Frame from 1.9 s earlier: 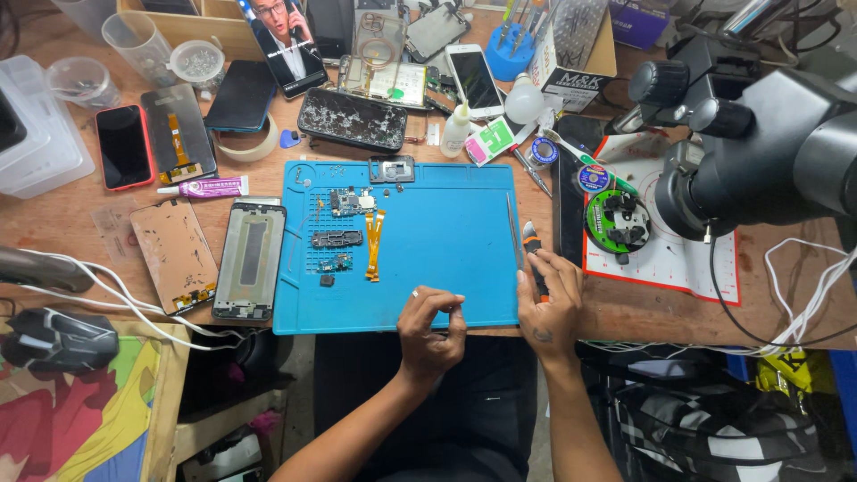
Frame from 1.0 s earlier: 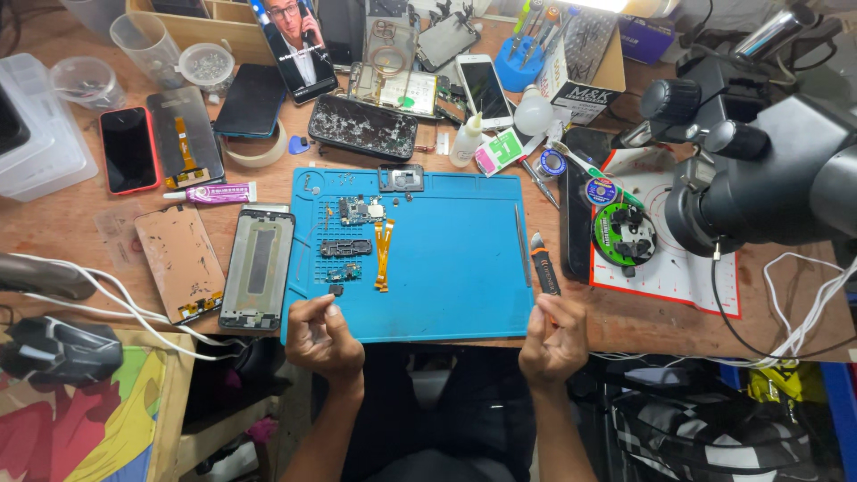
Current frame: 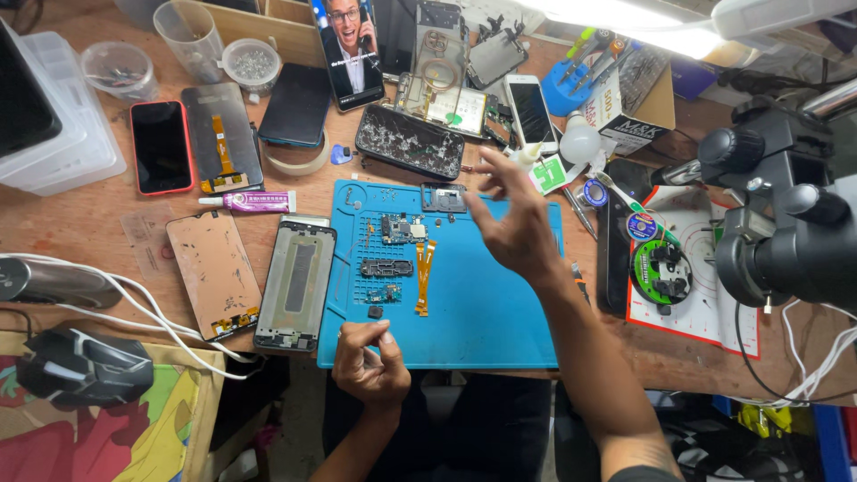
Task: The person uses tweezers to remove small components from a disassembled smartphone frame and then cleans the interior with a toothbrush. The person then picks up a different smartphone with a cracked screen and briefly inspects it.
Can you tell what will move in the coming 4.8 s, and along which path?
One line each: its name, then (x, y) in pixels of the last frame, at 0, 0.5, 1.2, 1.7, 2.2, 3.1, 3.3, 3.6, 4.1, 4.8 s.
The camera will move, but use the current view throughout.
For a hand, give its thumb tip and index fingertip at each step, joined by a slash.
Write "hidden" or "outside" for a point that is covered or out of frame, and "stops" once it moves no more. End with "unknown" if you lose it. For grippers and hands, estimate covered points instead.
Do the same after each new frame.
mint green smartphone with cracked screen: (410, 143) (410, 143) (410, 143) (410, 147) (412, 145) (460, 242) (500, 281) (511, 291) (517, 310) (519, 316)
left hand: (384, 330)/(384, 322) (383, 327)/(385, 320) (383, 327)/(385, 320) (383, 328)/(386, 321) (386, 330)/(388, 323) (393, 335)/(392, 326) (401, 337)/(401, 328) (498, 351)/(486, 319) (490, 289)/(500, 294) (488, 289)/(499, 307)
right hand: (476, 192)/(492, 151) (449, 111)/(477, 81) (439, 105)/(447, 56) (404, 182)/(418, 125) (411, 177)/(414, 116) (463, 286)/(488, 212) (487, 323)/(529, 262) (497, 325)/(549, 282) (501, 346)/(557, 299) (505, 355)/(561, 297)

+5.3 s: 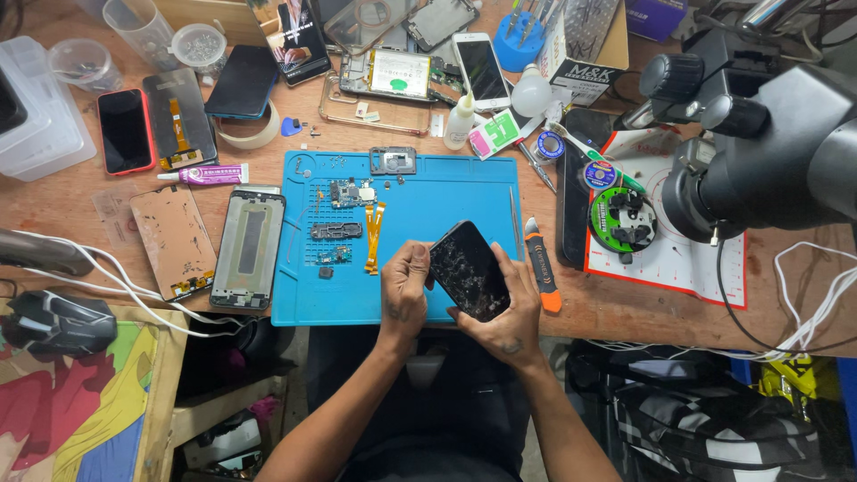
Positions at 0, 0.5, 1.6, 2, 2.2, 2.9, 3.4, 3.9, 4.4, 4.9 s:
mint green smartphone with cracked screen: (470, 272) (468, 272) (472, 274) (471, 284) (476, 301) (494, 319) (482, 314) (476, 312) (474, 307) (481, 298)
left hand: (422, 246)/(447, 259) (420, 243)/(447, 254) (418, 251)/(445, 256) (431, 263)/(443, 255) (436, 281)/(448, 271) (449, 291)/(469, 295) (448, 262)/(445, 296) (441, 262)/(448, 293) (436, 258)/(449, 280) (445, 255)/(465, 257)
right hand: (448, 310)/(495, 244) (448, 310)/(492, 243) (454, 318)/(489, 245) (457, 326)/(487, 253) (471, 341)/(494, 268) (494, 357)/(511, 283) (490, 350)/(497, 276) (488, 347)/(492, 275) (476, 341)/(490, 269) (480, 338)/(494, 262)

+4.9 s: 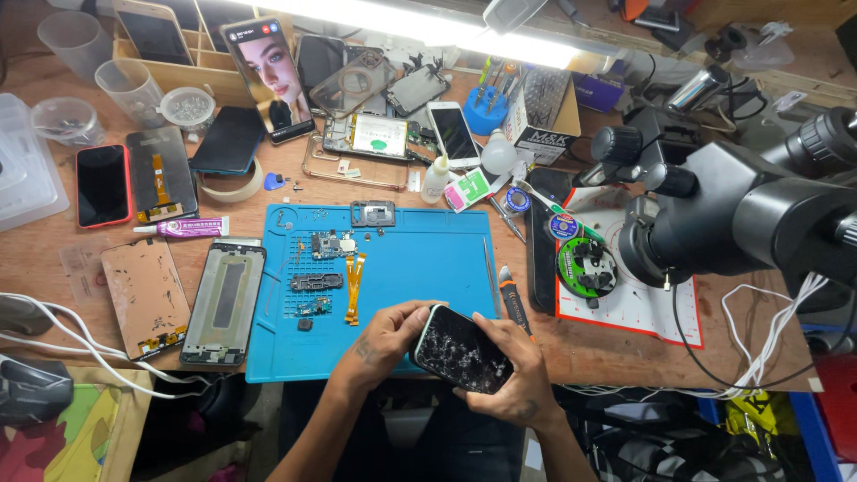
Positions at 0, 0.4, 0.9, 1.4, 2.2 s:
mint green smartphone with cracked screen: (463, 351) (466, 347) (459, 330) (536, 321) (610, 387)
black phone case: hidden hidden hidden (469, 319) (570, 267)
left hand: (427, 310)/(447, 311) (435, 328)/(446, 297) (437, 312)/(449, 286) (447, 302)/(430, 270) (536, 253)/(523, 239)
right hand: (463, 391)/(474, 315) (461, 386)/(475, 311) (434, 361)/(469, 299) (535, 312)/(549, 281) (624, 407)/(622, 334)

